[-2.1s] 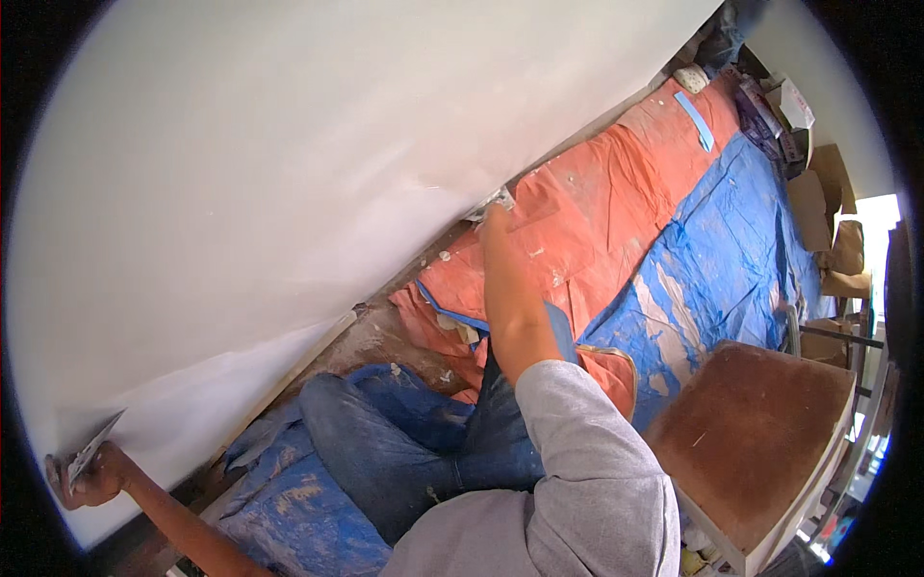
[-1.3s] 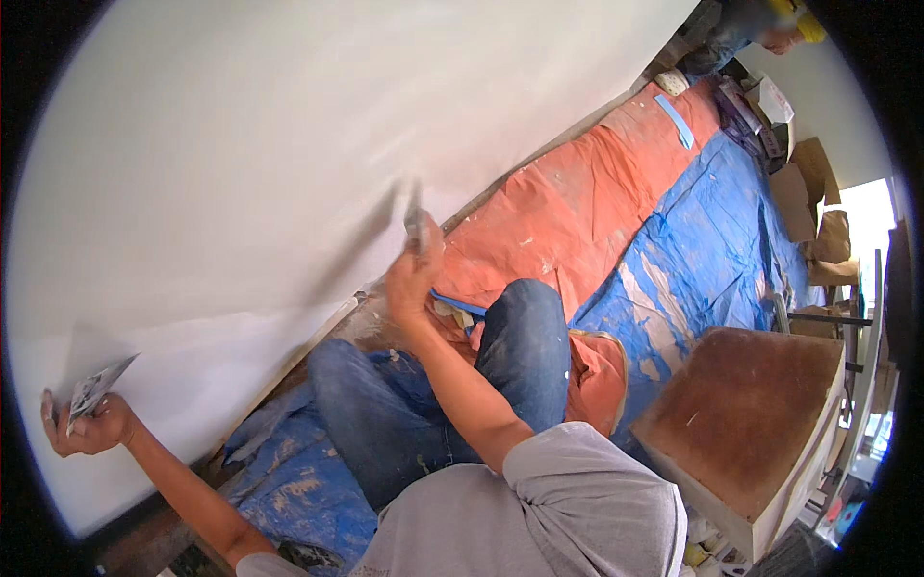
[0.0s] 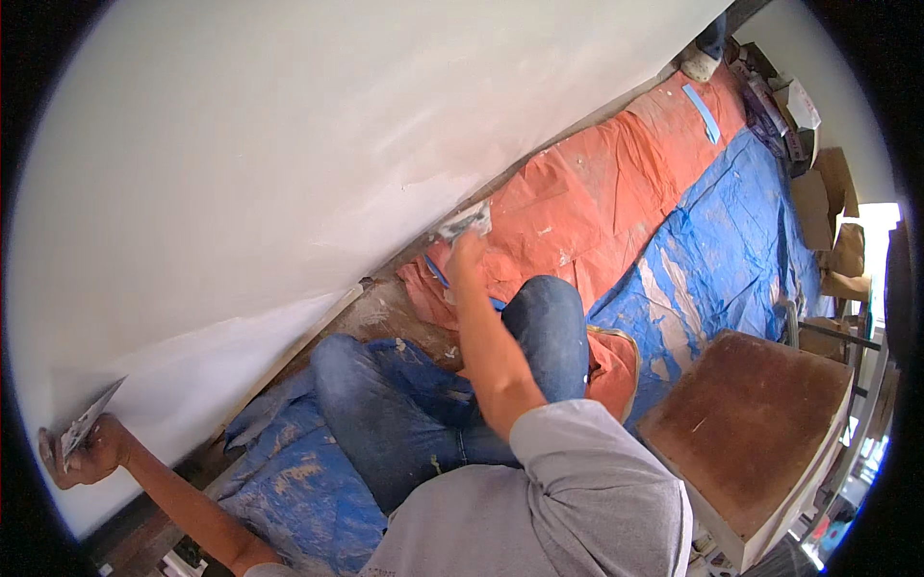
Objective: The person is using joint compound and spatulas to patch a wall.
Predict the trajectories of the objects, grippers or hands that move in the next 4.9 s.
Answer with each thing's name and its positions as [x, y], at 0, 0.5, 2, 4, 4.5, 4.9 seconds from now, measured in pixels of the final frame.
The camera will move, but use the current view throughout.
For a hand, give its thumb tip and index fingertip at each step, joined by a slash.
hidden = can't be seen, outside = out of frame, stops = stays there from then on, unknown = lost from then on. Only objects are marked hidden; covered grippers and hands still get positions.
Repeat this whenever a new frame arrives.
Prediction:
wide metal putty spatula: [90, 417] [96, 402] [93, 392] [316, 379] [381, 414] [457, 351]
compound-coated metal putty spatula: [466, 221] [519, 185] [353, 200] [436, 367] [482, 401] [802, 503]
left hand: [65, 430]/[59, 439] [68, 426]/[61, 420] [78, 432]/[72, 412] [285, 392]/[289, 370] [330, 415]/[345, 384] [418, 343]/[441, 315]
right hand: [467, 220]/[461, 219] [511, 184]/[509, 178] [351, 236]/[366, 200] [427, 384]/[417, 371] [515, 417]/[481, 423] [790, 517]/[811, 501]

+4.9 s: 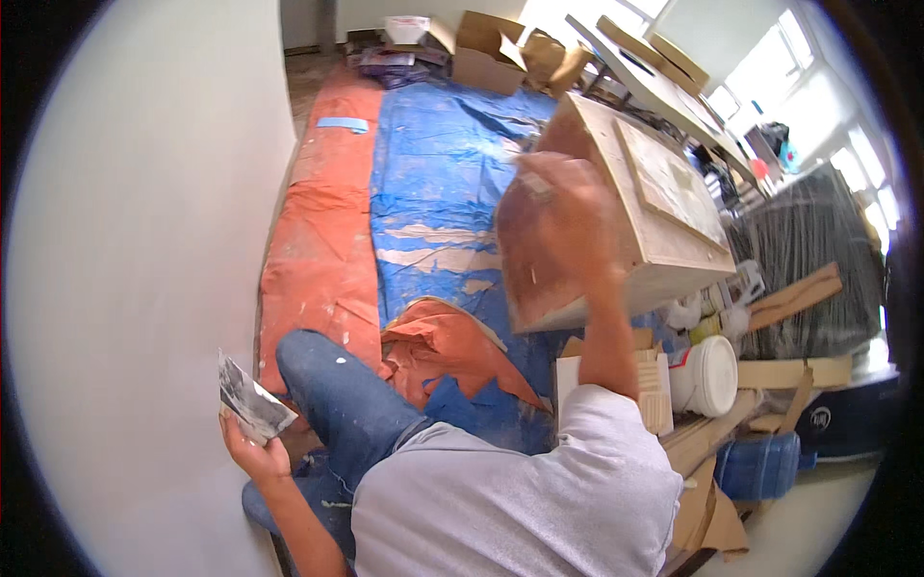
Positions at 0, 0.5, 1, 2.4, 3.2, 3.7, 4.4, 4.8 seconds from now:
wide metal putty spatula: [253, 402] [249, 381] [268, 372] [231, 493] [241, 510] [235, 513] [222, 502] [232, 511]
compound-coated metal putty spatula: [534, 179] [694, 186] [696, 183] [238, 436] [243, 515] [234, 511] [232, 504] [221, 426]
left hand: [226, 412]/[229, 392] [224, 386]/[229, 371] [239, 380]/[244, 361] [216, 508]/[213, 490] [223, 507]/[223, 492] [221, 509]/[223, 496] [220, 513]/[214, 496] [222, 529]/[217, 513]
right hand: [554, 195]/[534, 166] [709, 192]/[703, 176] [704, 194]/[700, 182] [259, 417]/[236, 437] [249, 482]/[248, 519] [247, 485]/[243, 517] [249, 496]/[223, 504] [227, 416]/[209, 415]

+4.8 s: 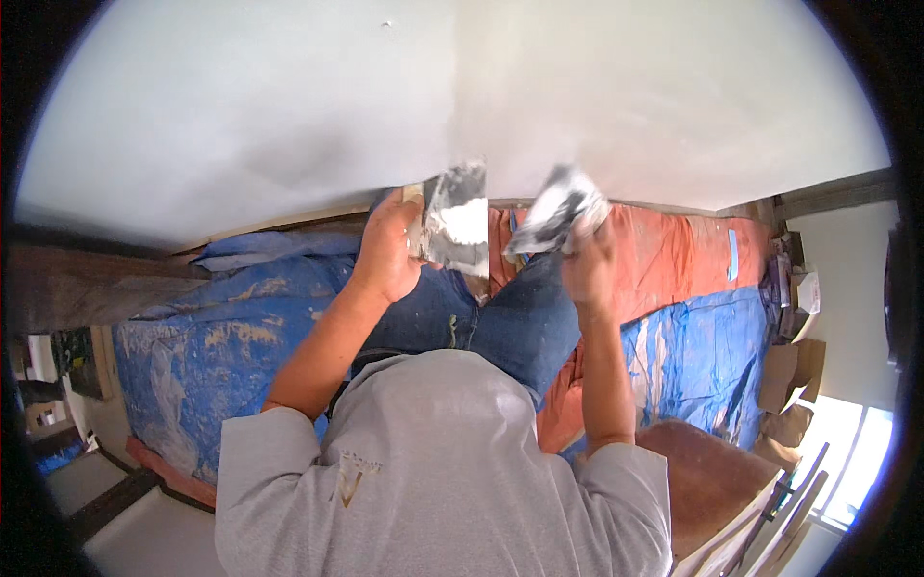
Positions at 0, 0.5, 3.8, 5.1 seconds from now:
wide metal putty spatula: [452, 218] [454, 213] hidden [148, 13]
compound-coated metal putty spatula: [557, 212] [536, 258] [523, 198] [519, 205]
left hand: [419, 199]/[441, 192] [426, 178]/[444, 173] unknown
right hand: [574, 223]/[568, 197] [547, 260]/[540, 244] [533, 199]/[531, 196] [534, 206]/[534, 207]

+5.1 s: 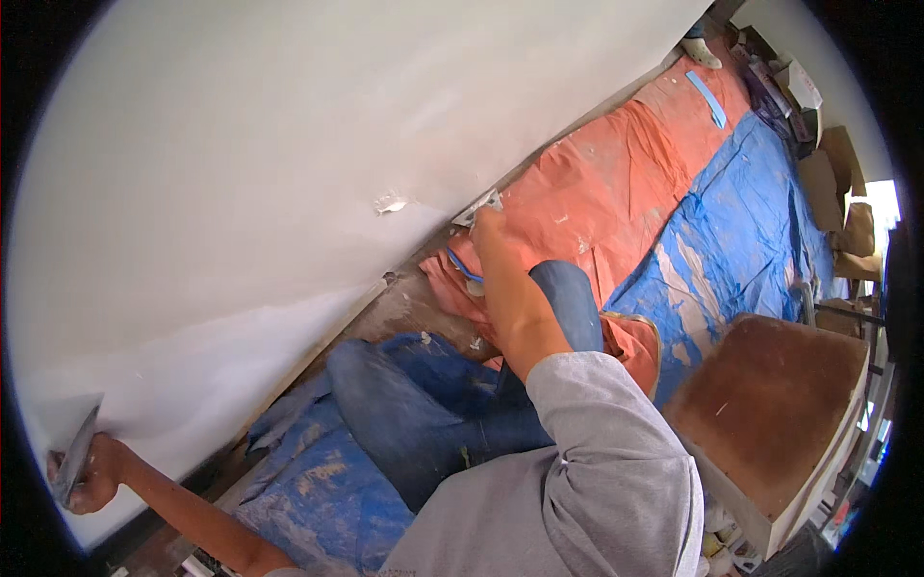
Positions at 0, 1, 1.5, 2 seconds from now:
wide metal putty spatula: [77, 453] [77, 431] [77, 425] [78, 417]
compound-coated metal putty spatula: [478, 208] [474, 205] [465, 222] [496, 206]
right hand: [492, 200]/[495, 198] [469, 212]/[466, 201] [480, 217]/[477, 218] [482, 208]/[476, 205]

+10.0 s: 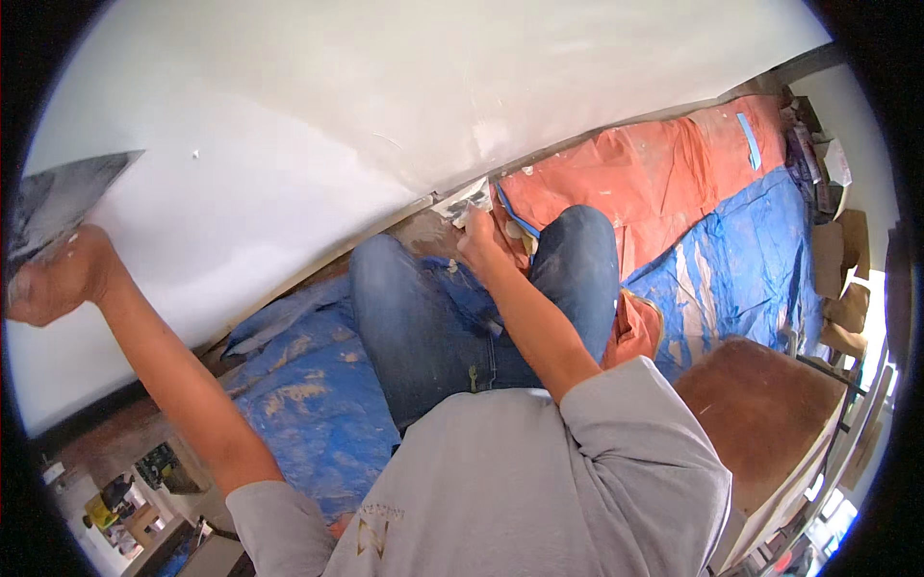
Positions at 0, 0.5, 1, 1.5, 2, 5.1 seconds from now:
wide metal putty spatula: [62, 207] [56, 229] [66, 175] [72, 194] [407, 254] [51, 197]
compound-coated metal putty spatula: [465, 201] [444, 194] [399, 154] [481, 133] [484, 327] [478, 56]
right hand: [465, 204]/[464, 197] [442, 193]/[445, 186] [389, 153]/[389, 146] [507, 161]/[473, 132] [491, 343]/[475, 318] [498, 38]/[478, 38]

